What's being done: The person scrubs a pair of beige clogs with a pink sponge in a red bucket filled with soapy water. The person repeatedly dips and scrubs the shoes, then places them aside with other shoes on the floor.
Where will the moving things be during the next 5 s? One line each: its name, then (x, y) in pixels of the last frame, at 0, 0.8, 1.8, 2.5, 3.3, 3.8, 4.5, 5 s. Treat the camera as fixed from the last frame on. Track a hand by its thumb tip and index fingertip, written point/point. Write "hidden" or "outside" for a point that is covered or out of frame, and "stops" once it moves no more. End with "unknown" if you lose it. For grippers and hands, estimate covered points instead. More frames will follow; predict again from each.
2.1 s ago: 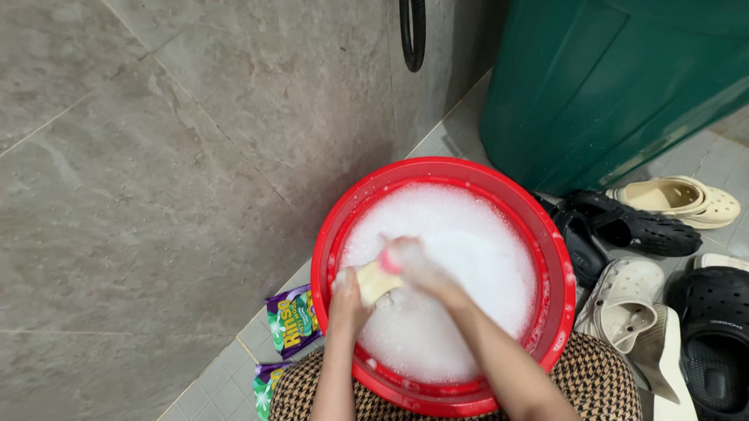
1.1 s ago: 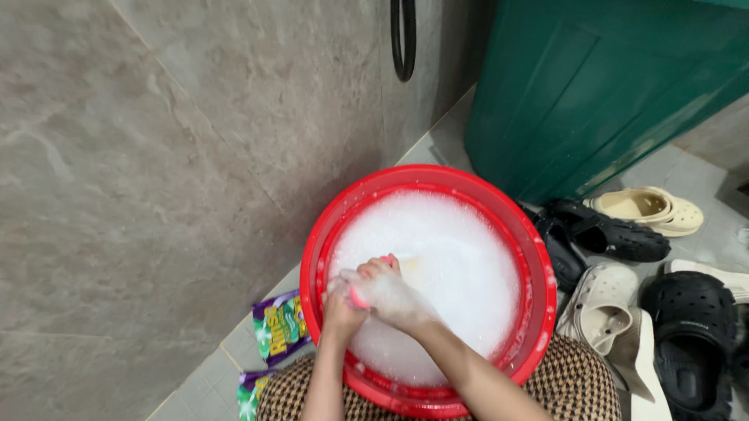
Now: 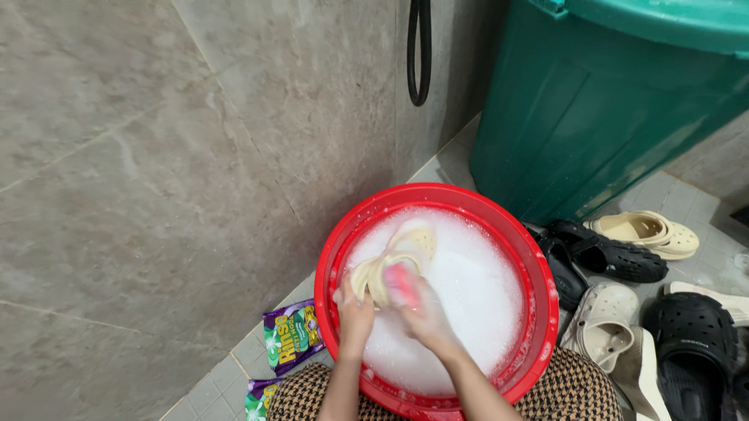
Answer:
pink scrubbing brush: (400, 283) (396, 248) (450, 272) (562, 336) (583, 326) (677, 344) (619, 420) (638, 420)
beige platform clog: (396, 260) (374, 255) (409, 239) (629, 281) outside (716, 293) outside outside
cream block-heeled sandal: (644, 379) (644, 379) (644, 379) (644, 379) (644, 379) (644, 379) (638, 360) (652, 370)
left hand: (367, 290)/(345, 269) (364, 300)/(345, 275) (351, 284)/(330, 261) (517, 305)/(491, 294) (567, 297)/(527, 263) (588, 327)/(567, 289) (613, 367)/(566, 348) (624, 374)/(571, 344)
right hand: (398, 294)/(403, 265) (400, 247)/(399, 225) (450, 273)/(453, 258) (575, 326)/(561, 311) (598, 313)/(579, 302) (695, 329)/(676, 326) (624, 405)/(616, 392) (641, 403)/(632, 395)

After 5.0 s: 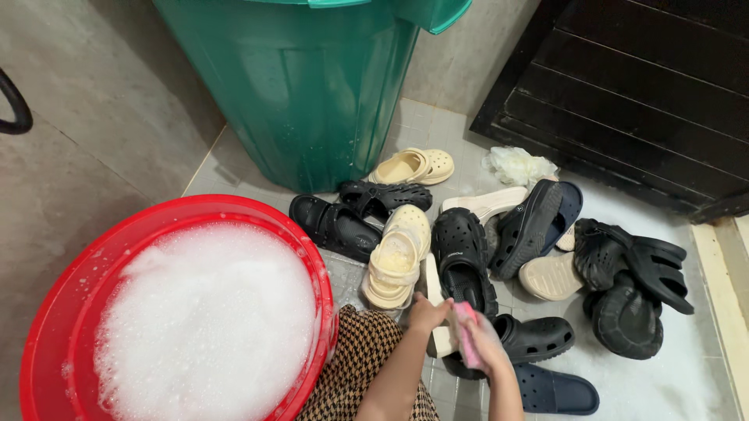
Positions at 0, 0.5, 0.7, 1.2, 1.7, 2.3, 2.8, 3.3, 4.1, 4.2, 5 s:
pink scrubbing brush: (467, 333) (499, 352) (509, 325) (310, 307) (298, 277) (268, 303) (240, 325) (233, 338) (232, 347) (236, 346) (239, 336)
cream block-heeled sandal: (437, 306) (451, 295) (409, 274) (278, 306) (254, 310) (171, 366) (171, 373) (172, 376) (179, 387) (179, 380) (152, 392)
left hand: (450, 299)/(411, 290) (447, 294)/(431, 280) (402, 283)/(409, 263) (243, 288)/(278, 290) (258, 334)/(247, 300) (199, 392)/(142, 365) (203, 391)/(147, 357) (209, 392)/(160, 353) (209, 388)/(157, 358) (210, 385)/(159, 356) (195, 390)/(137, 368)
right hand: (463, 319)/(461, 312) (509, 339)/(482, 321) (512, 325)/(480, 293) (292, 307)/(293, 293) (287, 253)/(290, 264) (257, 288)/(261, 276) (231, 332)/(240, 315) (230, 345)/(230, 321) (228, 354)/(220, 332) (235, 355)/(227, 332) (240, 339)/(233, 333)

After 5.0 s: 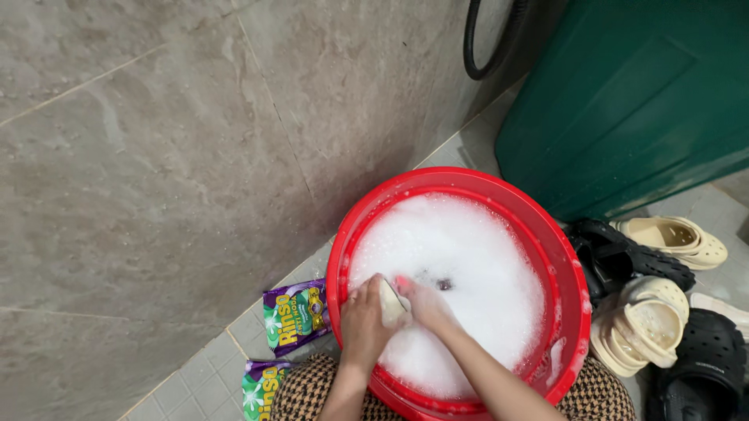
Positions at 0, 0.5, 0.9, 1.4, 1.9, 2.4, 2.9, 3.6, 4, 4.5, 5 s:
pink scrubbing brush: (404, 285) (406, 281) (416, 289) (485, 295) (397, 284) (418, 269) (421, 263) (405, 297) (420, 304) (416, 277) (405, 292)
cream block-heeled sandal: (392, 303) (395, 302) (400, 304) (425, 293) (415, 298) (414, 309) (412, 303) (412, 286) (401, 301) (409, 301) (402, 315)
left hand: (410, 320)/(375, 274) (408, 321)/(382, 278) (413, 322)/(387, 277) (391, 307)/(396, 270) (407, 295)/(395, 266) (424, 320)/(404, 282) (420, 328)/(395, 280) (391, 296)/(380, 268) (410, 311)/(390, 276) (422, 325)/(398, 283) (418, 326)/(400, 287)
right hand: (405, 289)/(397, 279) (410, 287)/(400, 275) (419, 297)/(412, 284) (472, 273)/(465, 280) (396, 295)/(399, 280) (416, 276)/(415, 273) (426, 259)/(423, 257) (400, 310)/(413, 288) (415, 306)/(412, 288) (415, 283)/(412, 272) (408, 296)/(402, 271)

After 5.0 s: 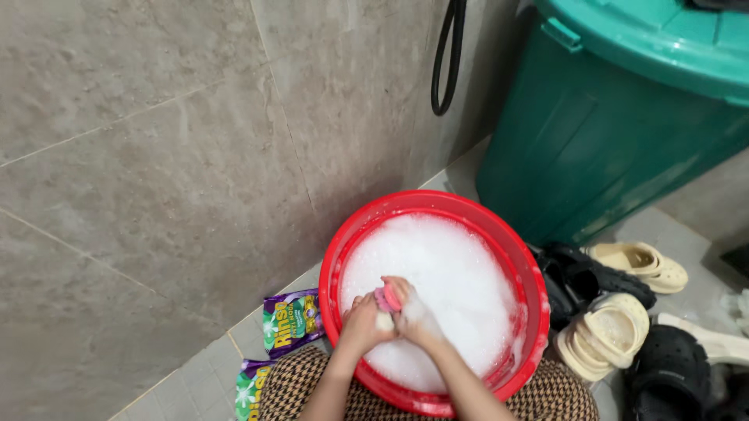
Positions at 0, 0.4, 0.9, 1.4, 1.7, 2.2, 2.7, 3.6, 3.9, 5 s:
pink scrubbing brush: (389, 298) (399, 301) (394, 295) (462, 296) (435, 280) (388, 298) (390, 299) (396, 301) (399, 301) (398, 307)
cream block-heeled sandal: (385, 318) (386, 315) (384, 310) (396, 309) (396, 306) (382, 314) (383, 315) (397, 308) (388, 311) (390, 317)
right hand: (391, 302)/(387, 279) (389, 320)/(388, 294) (396, 311)/(390, 287) (442, 300)/(441, 289) (429, 289)/(430, 274) (385, 302)/(384, 283) (386, 295)/(384, 281) (460, 307)/(464, 301) (397, 309)/(398, 282) (404, 319)/(403, 290)

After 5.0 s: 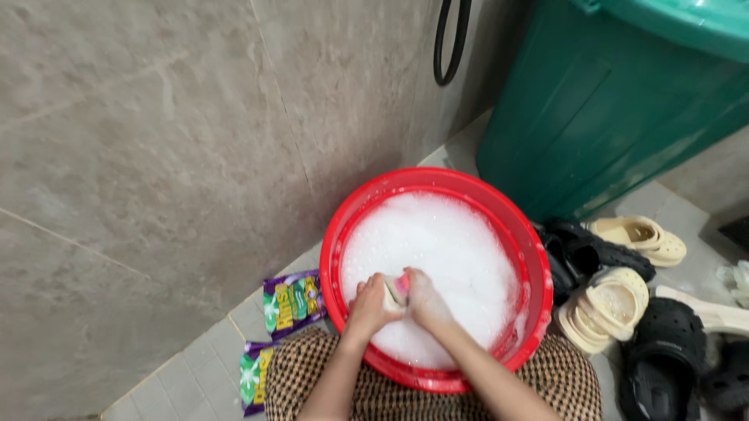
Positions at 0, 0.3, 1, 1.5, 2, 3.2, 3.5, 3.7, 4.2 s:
pink scrubbing brush: (401, 284) (400, 286) (398, 292) (390, 285) (383, 278) (447, 285) (397, 281) (399, 271) (387, 263)
cream block-heeled sandal: (393, 295) (392, 294) (391, 296) (404, 290) (387, 299) (392, 274) (382, 279) (388, 286) (386, 286)
left hand: (403, 314)/(384, 283) (398, 314)/(383, 280) (400, 312)/(385, 282) (399, 315)/(382, 277) (397, 312)/(388, 271) (389, 300)/(370, 264) (395, 295)/(372, 266) (399, 304)/(384, 267) (401, 299)/(383, 275)
right hand: (407, 296)/(406, 267) (402, 299)/(404, 269) (401, 300)/(402, 278) (448, 262)/(448, 256) (387, 270)/(386, 259) (447, 263)/(445, 269) (396, 292)/(393, 270) (396, 284)/(396, 269) (385, 278)/(383, 272)

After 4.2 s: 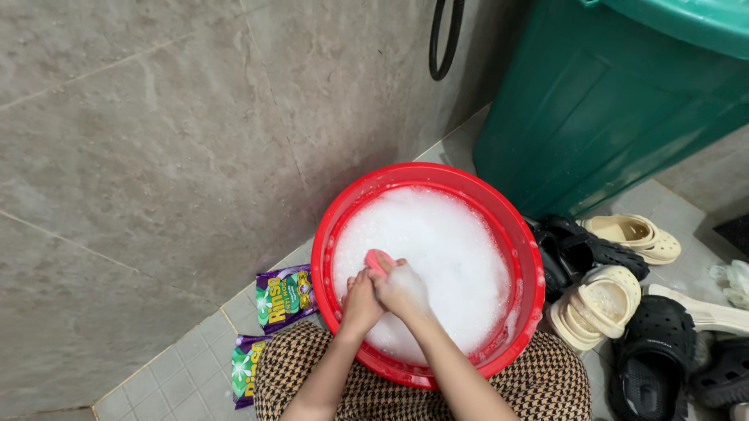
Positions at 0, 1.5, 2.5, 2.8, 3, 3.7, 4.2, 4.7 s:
pink scrubbing brush: (379, 264) (425, 259) (404, 257) (398, 288) (414, 237) (455, 277) (402, 257) (384, 280)
cream block-heeled sandal: (378, 288) (400, 266) (393, 281) (404, 265) (402, 280) (392, 271) (372, 263) (372, 288)
left hand: (393, 301)/(376, 276) (413, 284)/(380, 249) (404, 290)/(389, 268) (390, 274)/(384, 261) (412, 294)/(394, 268) (402, 290)/(372, 261) (385, 279)/(354, 259) (382, 307)/(359, 276)
right hand: (377, 279)/(376, 273) (419, 267)/(427, 247) (393, 268)/(403, 246) (389, 293)/(396, 265) (402, 246)/(412, 227) (439, 274)/(446, 268) (400, 264)/(407, 240) (389, 294)/(381, 262)

